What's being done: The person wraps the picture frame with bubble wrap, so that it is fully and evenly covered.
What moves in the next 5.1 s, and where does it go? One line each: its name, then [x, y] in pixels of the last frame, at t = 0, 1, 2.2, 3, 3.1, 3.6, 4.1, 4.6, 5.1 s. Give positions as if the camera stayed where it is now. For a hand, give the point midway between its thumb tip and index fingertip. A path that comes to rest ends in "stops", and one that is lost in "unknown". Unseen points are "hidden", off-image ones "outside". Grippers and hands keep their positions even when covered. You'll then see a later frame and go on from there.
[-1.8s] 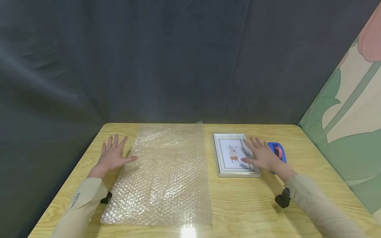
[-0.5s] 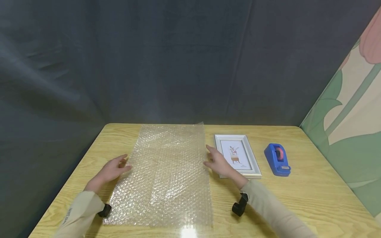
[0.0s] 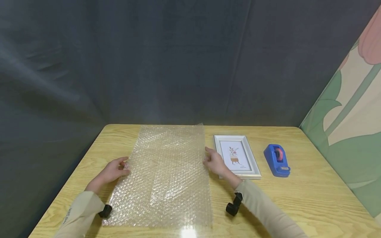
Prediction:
white picture frame: [235, 156] [235, 156] [235, 156] [235, 156] [235, 156] [235, 156] [235, 156] [240, 157] [242, 162]
left hand: [133, 164] [130, 166] [127, 170] [125, 169] [126, 167] [171, 156] [218, 153] [230, 161] [236, 170]
right hand: [209, 154] [212, 147] [222, 158] [224, 155] [226, 153] [249, 146] [258, 149] [261, 154] [264, 160]

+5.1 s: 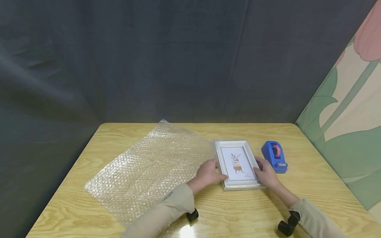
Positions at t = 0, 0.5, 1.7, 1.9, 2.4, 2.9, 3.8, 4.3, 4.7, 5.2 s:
white picture frame: [238, 164] [238, 165] [239, 158] [231, 153] [207, 153] [187, 154] [164, 160] stops
left hand: [229, 171] [231, 170] [226, 161] [217, 157] [193, 156] [172, 158] [152, 163] [151, 163] [151, 163] [150, 173]
right hand: [259, 162] [260, 163] [264, 158] [255, 152] [230, 150] [209, 151] [186, 160] [185, 160] [184, 161] [183, 169]

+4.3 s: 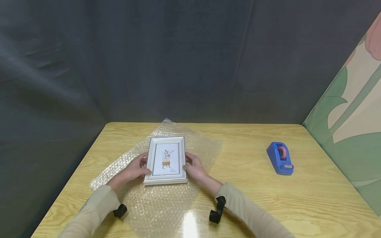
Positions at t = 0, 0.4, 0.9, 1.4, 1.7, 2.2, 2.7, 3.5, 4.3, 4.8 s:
left hand: [154, 162] [154, 163] [154, 172] stops
right hand: [188, 160] [187, 160] [186, 169] [189, 171] [190, 172] [189, 172] [188, 172] [183, 204] [180, 203] [179, 187]

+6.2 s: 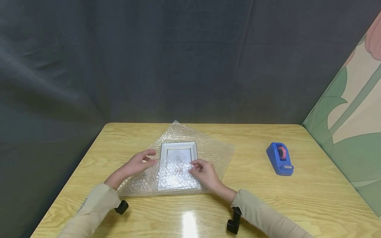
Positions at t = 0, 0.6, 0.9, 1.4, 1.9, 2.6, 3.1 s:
clear bubble wrap sheet: [176, 169] [176, 168] [176, 169] [178, 171] [183, 177] stops
white picture frame: [179, 166] [178, 166] [179, 166] [180, 168] [185, 174] stops
left hand: [160, 156] [168, 167] [167, 167] [169, 170] [173, 176] stops
right hand: [194, 168] [195, 168] [197, 165] [200, 168] [204, 174] [208, 140] [205, 137]

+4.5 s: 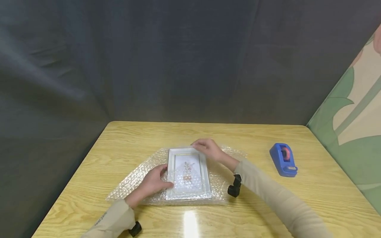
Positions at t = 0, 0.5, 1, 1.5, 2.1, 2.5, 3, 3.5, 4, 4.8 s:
left hand: [175, 174] [175, 174] [175, 174] [175, 174] [181, 169] [185, 174] [186, 169] unknown
right hand: [198, 146] [197, 160] [196, 164] [196, 173] [195, 173] [195, 173] [196, 168] [211, 156] [249, 148] [246, 153]

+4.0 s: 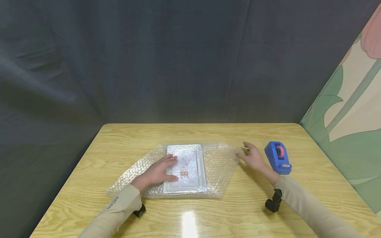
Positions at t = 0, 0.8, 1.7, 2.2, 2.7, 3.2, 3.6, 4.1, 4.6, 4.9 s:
right hand: [244, 148] [242, 152] [228, 157] [211, 155] [201, 158] [192, 164] stops

